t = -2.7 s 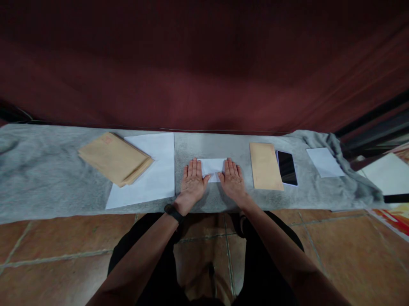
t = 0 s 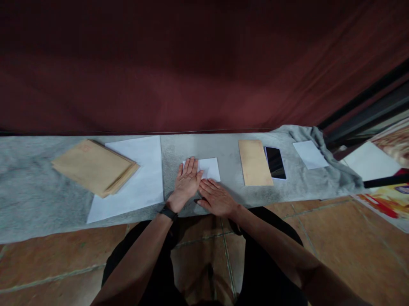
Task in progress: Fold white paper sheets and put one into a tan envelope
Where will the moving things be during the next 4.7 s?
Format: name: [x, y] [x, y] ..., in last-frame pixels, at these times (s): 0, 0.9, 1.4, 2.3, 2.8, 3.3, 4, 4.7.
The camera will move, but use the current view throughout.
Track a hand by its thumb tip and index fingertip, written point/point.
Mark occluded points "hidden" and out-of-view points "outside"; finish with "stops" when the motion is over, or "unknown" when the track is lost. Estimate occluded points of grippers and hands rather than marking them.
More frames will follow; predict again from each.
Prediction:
left hand: [200, 172]/[197, 161] [188, 168]/[184, 156] [191, 164]/[189, 157] [193, 174]/[187, 156] [204, 174]/[201, 162] [211, 178]/[203, 163] [208, 178]/[201, 163] [202, 175]/[194, 162]
right hand: [197, 202]/[196, 187] [202, 184]/[209, 168] [200, 186]/[205, 167] [223, 167]/[222, 160] [205, 180]/[202, 168] [210, 175]/[212, 162] [216, 174]/[215, 161] [211, 179]/[213, 165]

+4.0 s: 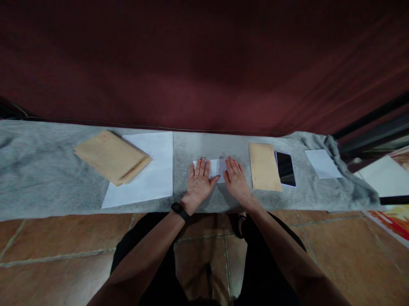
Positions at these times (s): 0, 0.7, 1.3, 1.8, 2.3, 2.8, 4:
folded white paper: [212, 171] [211, 171] [211, 171] [210, 175] [209, 175] [225, 158] [215, 168]
left hand: [216, 177]/[210, 162] [211, 174]/[204, 160] [204, 169]/[202, 160] [200, 167]/[201, 167] [201, 166]/[200, 167] [203, 155]/[206, 160] [199, 166]/[202, 153]
right hand: [225, 174]/[224, 161] [220, 178]/[222, 165] [222, 177]/[225, 164] [223, 177]/[224, 165] [208, 192]/[210, 171] [228, 164]/[219, 160] [226, 174]/[226, 171]

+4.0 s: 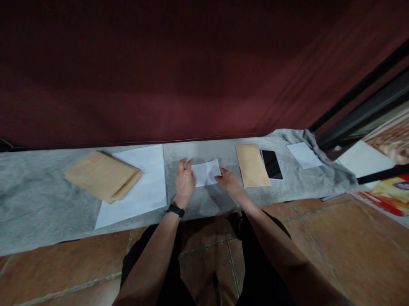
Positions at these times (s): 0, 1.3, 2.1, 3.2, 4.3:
left hand: [190, 173]/[192, 161] [207, 188]/[206, 178] [211, 193]/[210, 179] [201, 183]/[197, 170] [203, 193]/[202, 180]
right hand: [217, 177]/[217, 175] [217, 174]/[220, 173] [216, 175]/[217, 168] [210, 169]/[209, 163] [204, 180]/[200, 173]

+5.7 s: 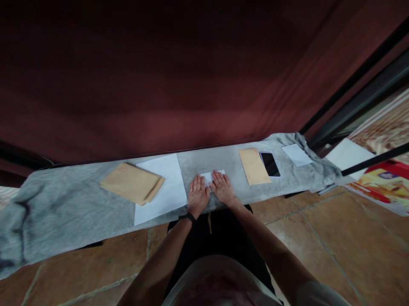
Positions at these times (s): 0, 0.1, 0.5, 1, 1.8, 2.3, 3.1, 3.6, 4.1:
folded white paper: [210, 180] [210, 181] [212, 182] [213, 181] [212, 181] [212, 181] [212, 181] [215, 182] [218, 171]
left hand: [207, 189]/[203, 178] [207, 189]/[202, 178] [208, 188]/[201, 178] [206, 188]/[202, 178] [213, 197]/[203, 185] [212, 191]/[208, 179] [203, 184]/[200, 175] unknown
right hand: [211, 184]/[212, 174] [214, 183]/[215, 173] [222, 182]/[224, 173] [214, 191]/[213, 180] [221, 191]/[222, 181] [220, 187]/[219, 177] [219, 182]/[221, 172] [212, 191]/[214, 179] [226, 174]/[219, 172]

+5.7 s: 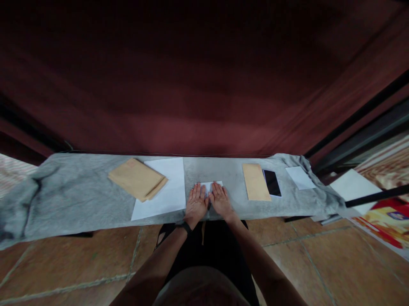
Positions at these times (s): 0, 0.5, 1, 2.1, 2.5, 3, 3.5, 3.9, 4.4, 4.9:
folded white paper: [209, 190] [211, 191] [211, 193] [211, 192] [209, 192] [210, 192] [210, 192] [212, 193] [219, 192] [211, 199]
left hand: [207, 198]/[204, 187] [211, 196]/[209, 187] [224, 194]/[220, 184] [213, 195]/[209, 185] [229, 195]/[225, 186] [211, 194]/[206, 184] [200, 192]/[197, 183] [206, 191]/[206, 187] [209, 195]/[201, 187] [186, 190]/[185, 181]
right hand: [211, 194]/[212, 185] [220, 194]/[221, 184] [222, 195]/[221, 185] [221, 203]/[221, 193] [221, 205]/[221, 193] [220, 202]/[223, 192] [220, 202]/[223, 192] [219, 203]/[221, 191] [218, 196]/[212, 196] [225, 197]/[226, 193]

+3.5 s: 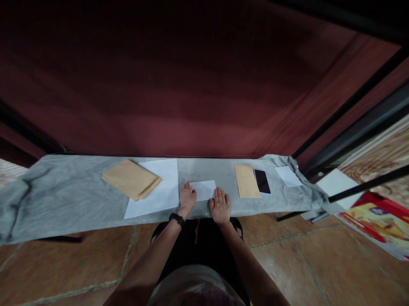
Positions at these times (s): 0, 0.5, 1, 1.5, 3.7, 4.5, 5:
tan envelope: [130, 178] [130, 178] [130, 178] [130, 178] [185, 198] [187, 211] [192, 223]
left hand: [193, 191]/[191, 183] [198, 189]/[199, 186] [201, 193]/[194, 186] [179, 189]/[178, 180] [191, 220]/[189, 215] [189, 225]/[197, 201] [194, 238]/[201, 211]
right hand: [213, 200]/[215, 190] [211, 201]/[213, 190] [210, 193]/[205, 194] [217, 195]/[218, 191] [199, 205]/[197, 204] [205, 210]/[204, 211] [211, 230]/[209, 233]

